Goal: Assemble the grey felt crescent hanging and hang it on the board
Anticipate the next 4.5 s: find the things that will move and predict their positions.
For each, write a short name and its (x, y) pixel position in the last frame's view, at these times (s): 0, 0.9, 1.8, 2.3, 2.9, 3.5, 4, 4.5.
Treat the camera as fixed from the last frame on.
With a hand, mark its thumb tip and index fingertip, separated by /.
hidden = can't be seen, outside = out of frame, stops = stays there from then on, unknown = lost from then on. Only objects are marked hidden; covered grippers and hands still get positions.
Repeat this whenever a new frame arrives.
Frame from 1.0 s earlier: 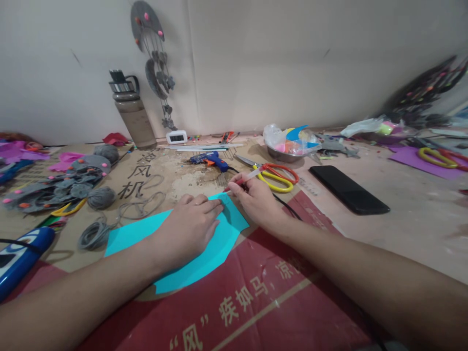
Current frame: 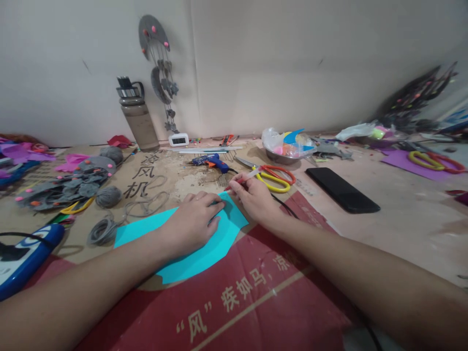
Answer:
translucent pen with red ends: (244, 179) (245, 175) (245, 173) (242, 173) (241, 173) (263, 153) (319, 114) (253, 147)
right hand: (231, 181)/(230, 187) (231, 178)/(230, 185) (232, 172)/(231, 181) (230, 178)/(230, 185) (230, 179)/(229, 186) (244, 152)/(242, 160) (290, 112)/(288, 124) (230, 139)/(225, 146)

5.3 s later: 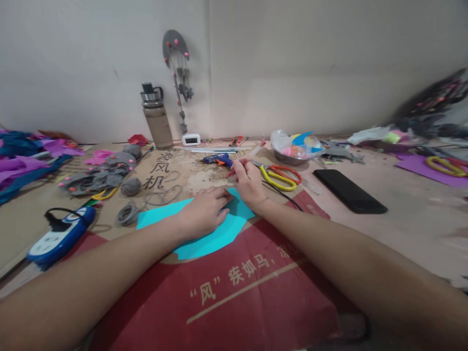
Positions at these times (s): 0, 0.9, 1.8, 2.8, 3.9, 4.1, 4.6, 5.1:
translucent pen with red ends: (246, 159) (243, 161) (239, 166) (237, 167) (240, 165) (241, 166) (239, 168) (238, 169)
left hand: (229, 210)/(234, 204) (230, 209)/(234, 200) (230, 210)/(235, 195) (234, 214)/(237, 198) (239, 221)/(236, 197) stops
right hand: (236, 160)/(234, 170) (235, 166)/(235, 175) (233, 170)/(232, 177) (231, 171)/(230, 177) (233, 168)/(233, 176) (233, 168)/(233, 176) (232, 170)/(231, 178) (231, 172)/(231, 179)

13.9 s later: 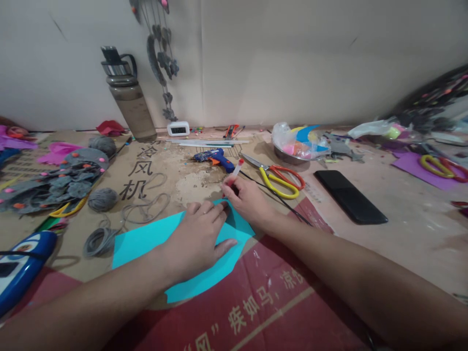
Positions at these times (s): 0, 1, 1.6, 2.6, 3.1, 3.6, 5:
translucent pen with red ends: (232, 178) (231, 180) (239, 178) (245, 202) (244, 198) (244, 201) (244, 183)
left hand: (238, 242)/(231, 212) (238, 242)/(230, 213) (238, 242)/(232, 211) (238, 241)/(234, 210) (236, 240)/(233, 209) (248, 260)/(236, 224) (254, 256)/(235, 221)
right hand: (223, 185)/(224, 191) (222, 187)/(223, 193) (227, 180)/(225, 187) (229, 198)/(231, 189) (229, 199)/(234, 190) (229, 199)/(234, 192) (228, 189)/(228, 192)

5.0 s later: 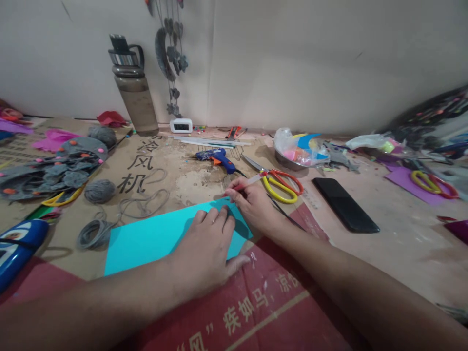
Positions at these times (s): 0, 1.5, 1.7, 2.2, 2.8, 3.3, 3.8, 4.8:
translucent pen with red ends: (246, 184) (241, 188) (241, 188) (240, 188) (239, 188) (239, 189) (238, 189) (252, 197)
right hand: (229, 189)/(229, 192) (225, 193)/(225, 198) (225, 194)/(225, 198) (224, 194)/(225, 199) (223, 195)/(225, 201) (223, 195)/(224, 202) (223, 196)/(225, 203) (232, 194)/(231, 188)

